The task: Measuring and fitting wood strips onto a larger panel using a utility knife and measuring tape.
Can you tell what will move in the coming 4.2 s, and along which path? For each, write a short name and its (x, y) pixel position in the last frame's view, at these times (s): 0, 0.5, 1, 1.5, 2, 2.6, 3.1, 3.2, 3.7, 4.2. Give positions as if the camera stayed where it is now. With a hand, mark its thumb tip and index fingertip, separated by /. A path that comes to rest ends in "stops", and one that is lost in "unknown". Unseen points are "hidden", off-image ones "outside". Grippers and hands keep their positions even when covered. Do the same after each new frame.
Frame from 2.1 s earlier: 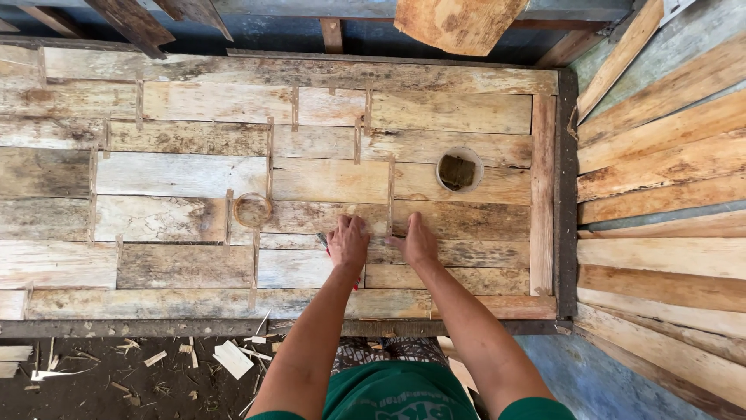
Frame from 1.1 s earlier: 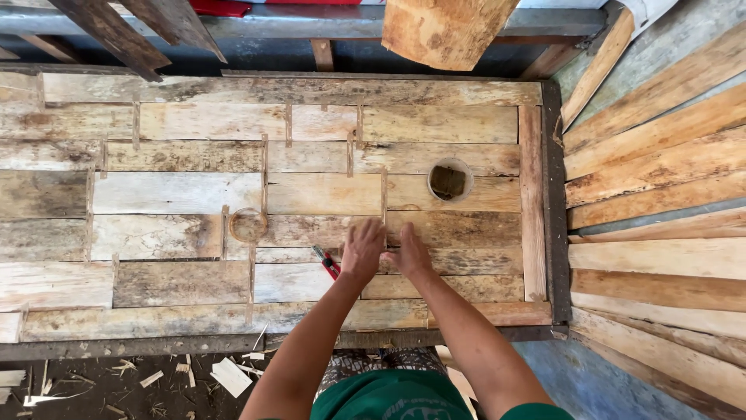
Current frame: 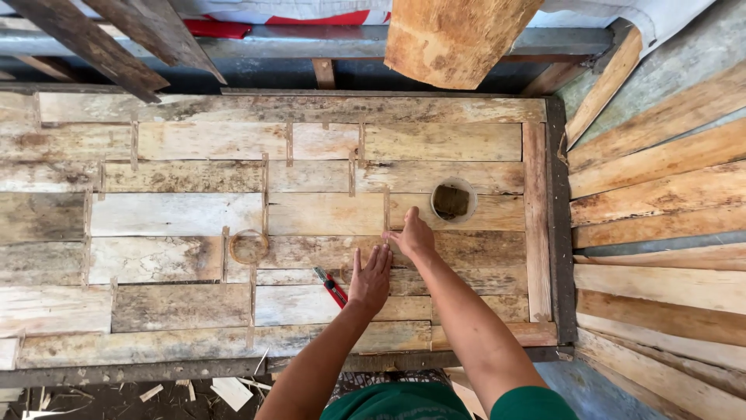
left hand: (386, 277)/(388, 249) (383, 281)/(388, 251) (383, 272)/(387, 250) (384, 269)/(387, 250) (380, 267)/(392, 251) (377, 265)/(392, 252) (380, 271)/(392, 252) (380, 275)/(392, 252) (356, 246)/(360, 233) (343, 293)/(326, 289)
right hand: (382, 235)/(409, 218) (382, 222)/(408, 209) (382, 198)/(404, 195) (381, 182)/(402, 196) (402, 218)/(411, 223) (387, 267)/(408, 274) (384, 279)/(408, 275) (383, 284)/(408, 275) (382, 276)/(406, 275) (386, 272)/(403, 277)

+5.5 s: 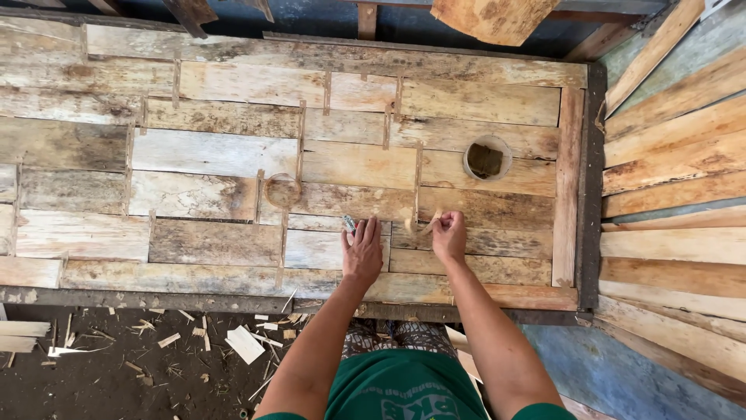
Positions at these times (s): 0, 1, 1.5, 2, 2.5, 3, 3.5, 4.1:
red utility knife: (350, 225) (365, 239) (396, 233) (398, 240) (397, 242) (398, 242) (447, 226) (436, 236)
strip of brown paper tape: (422, 224) (440, 206) stops
left hand: (380, 245)/(376, 219) (372, 240)/(352, 230) (383, 239)/(372, 237) (368, 247)/(366, 218) (367, 251)/(367, 218) (368, 252)/(367, 218) (375, 251)/(367, 218) (381, 276)/(366, 219)
right hand: (433, 217)/(442, 215) (425, 225)/(433, 222) (404, 250)/(401, 220) (410, 257)/(404, 229) (411, 257)/(405, 229) (410, 256)/(405, 225) (449, 237)/(455, 217) (442, 248)/(445, 228)

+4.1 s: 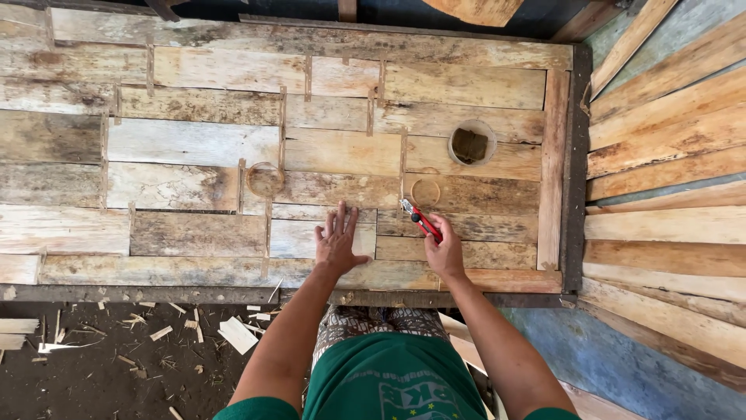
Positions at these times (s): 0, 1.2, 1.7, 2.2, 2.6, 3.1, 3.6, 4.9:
red utility knife: (423, 222) (473, 211) (478, 222) stops
strip of brown paper tape: (425, 192) (425, 192) (422, 195) (462, 188) (474, 173) (477, 152) (490, 138) (477, 138)
left hand: (370, 263)/(353, 206) (370, 260)/(355, 209) (374, 223)/(359, 207) (469, 199)/(461, 183) (466, 167)/(470, 164) (469, 155)/(470, 157) (476, 154)/(468, 158) (464, 148)/(461, 130)
right hand: (429, 233)/(432, 214) (467, 221)/(476, 204) (422, 207)/(426, 205) (469, 180)/(467, 182) (478, 169)/(476, 165) (482, 146)/(480, 145) (500, 129)/(500, 131) (468, 146)/(489, 141)

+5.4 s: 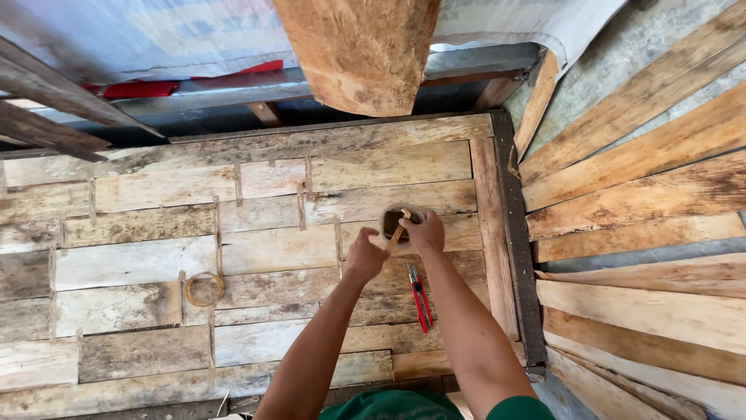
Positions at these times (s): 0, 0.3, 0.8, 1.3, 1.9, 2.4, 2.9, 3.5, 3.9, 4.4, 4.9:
strip of brown paper tape: (397, 232) (390, 249) (388, 253) (373, 285) (317, 357) (307, 357) (307, 355) (307, 359) (297, 366) (302, 357) (302, 355)
left hand: (387, 252)/(373, 234) (379, 277)/(379, 269) (375, 286)/(376, 282) (365, 313)/(364, 304) (332, 386)/(331, 389) (325, 383)/(324, 386) (325, 380)/(324, 384) (328, 393)/(322, 402) (304, 338)/(298, 308) stops
right hand: (401, 220)/(419, 220) (400, 219)/(417, 218) (401, 216)/(422, 207) (392, 241)/(399, 239) (320, 302)/(327, 300) (309, 305)/(318, 302) (308, 304)/(316, 300) (310, 303)/(316, 295) (315, 304)/(317, 297) (313, 305)/(322, 303) (312, 306)/(324, 301)

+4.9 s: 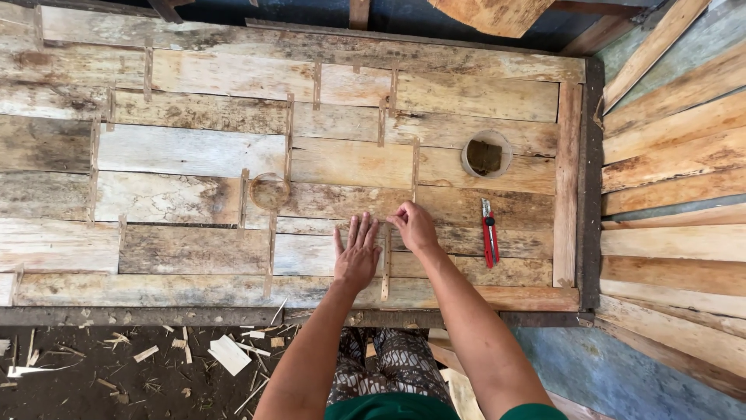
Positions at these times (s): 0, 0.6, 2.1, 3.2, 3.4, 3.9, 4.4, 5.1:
left hand: (379, 247)/(374, 219) (380, 247)/(375, 219) (381, 250)/(376, 219) (382, 252)/(391, 228) (381, 253)/(392, 229) (378, 271)/(380, 241) stops
right hand: (386, 221)/(400, 217) (387, 229)/(399, 216) (386, 250)/(403, 241) (392, 233)/(408, 237) (389, 244)/(404, 238) (394, 241)/(403, 237) (386, 248)/(401, 241) (381, 283)/(395, 245)

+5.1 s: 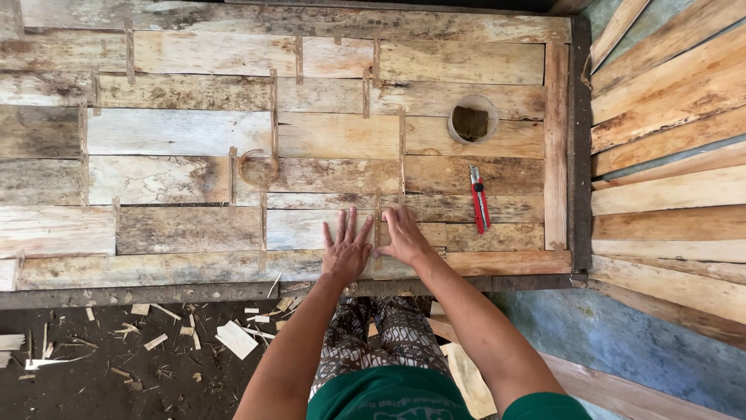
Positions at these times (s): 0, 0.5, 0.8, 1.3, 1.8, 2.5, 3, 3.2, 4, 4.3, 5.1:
left hand: (370, 243)/(370, 216) (372, 248)/(369, 215) (367, 255)/(356, 257) (383, 273)/(377, 274) (380, 269)/(377, 270) (376, 244)/(372, 239) (372, 235)/(372, 229) (371, 250)/(377, 236) (382, 263)/(380, 246) (379, 266)/(379, 251) (383, 266)/(380, 243)
right hand: (374, 255)/(385, 217) (380, 244)/(389, 220) (379, 253)/(388, 225) (382, 263)/(388, 226) (380, 259)/(388, 228) (438, 178)/(453, 162) (447, 154)/(468, 135) (441, 163)/(463, 148) (399, 283)/(390, 262) (394, 283)/(387, 258) (396, 246)/(401, 240)

